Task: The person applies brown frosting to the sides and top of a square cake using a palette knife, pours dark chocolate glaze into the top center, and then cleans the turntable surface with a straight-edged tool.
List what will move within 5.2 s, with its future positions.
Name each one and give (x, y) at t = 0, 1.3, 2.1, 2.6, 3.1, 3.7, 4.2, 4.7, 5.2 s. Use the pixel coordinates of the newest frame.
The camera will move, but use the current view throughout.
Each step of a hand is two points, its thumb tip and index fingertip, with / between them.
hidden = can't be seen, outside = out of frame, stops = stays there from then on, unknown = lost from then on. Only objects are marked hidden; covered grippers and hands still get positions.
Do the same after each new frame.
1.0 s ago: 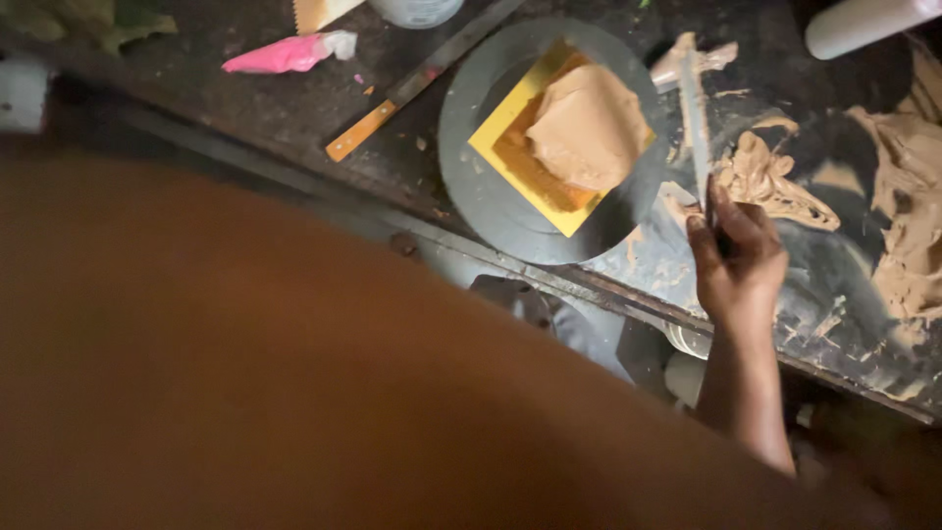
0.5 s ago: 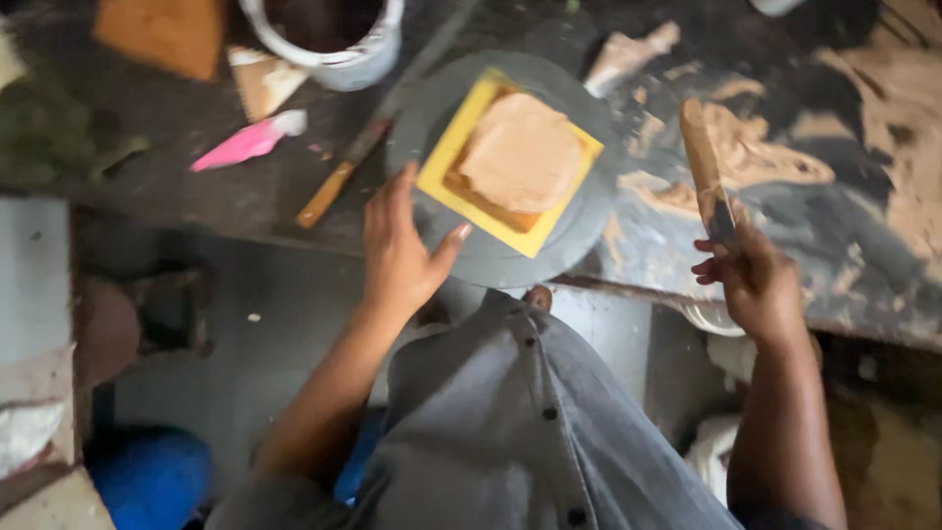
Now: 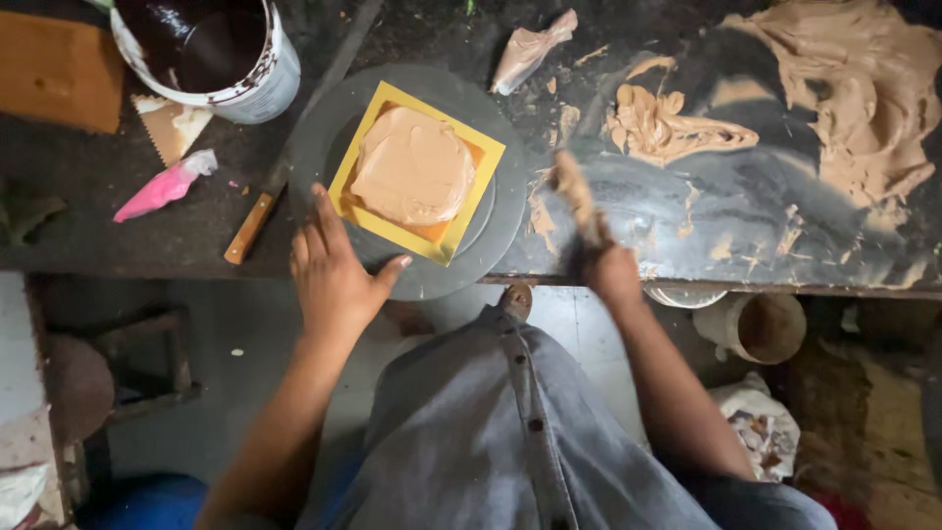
palette knife: (581, 209) (465, 186) (499, 172) (444, 212) (484, 191) (460, 164) (470, 226) (453, 236) (492, 182)
square frosted cake on yellow board: (415, 169) (416, 157) (403, 155) (402, 154) (395, 165) (403, 165) (406, 171) (421, 168) (418, 160)
left hand: (410, 258)/(314, 188) (392, 233)/(279, 173) (368, 262)/(329, 228) (401, 287)/(378, 252) (364, 283)/(348, 261) (403, 301)/(382, 266) (380, 290)/(361, 257) (430, 305)/(407, 251) (380, 269)/(372, 246)
right hand: (593, 253)/(601, 223) (501, 229)/(496, 207) (533, 226)/(534, 201) (489, 248)/(474, 223) (518, 238)/(513, 208) (496, 207)/(489, 195) (509, 274)/(499, 243) (491, 274)/(482, 251) (527, 233)/(527, 207)

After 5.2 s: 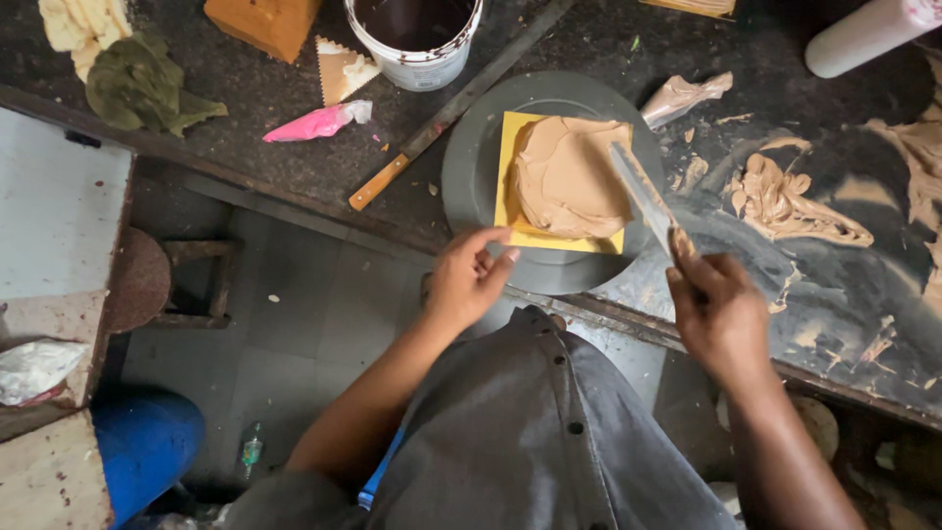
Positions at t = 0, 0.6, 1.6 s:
palette knife: (656, 218) (578, 232) (646, 205)
left hand: (521, 261)/(516, 238) (553, 292)/(551, 248) (485, 241)/(475, 197)
right hand: (675, 273)/(682, 250) (604, 280)/(603, 254) (659, 280)/(643, 246)

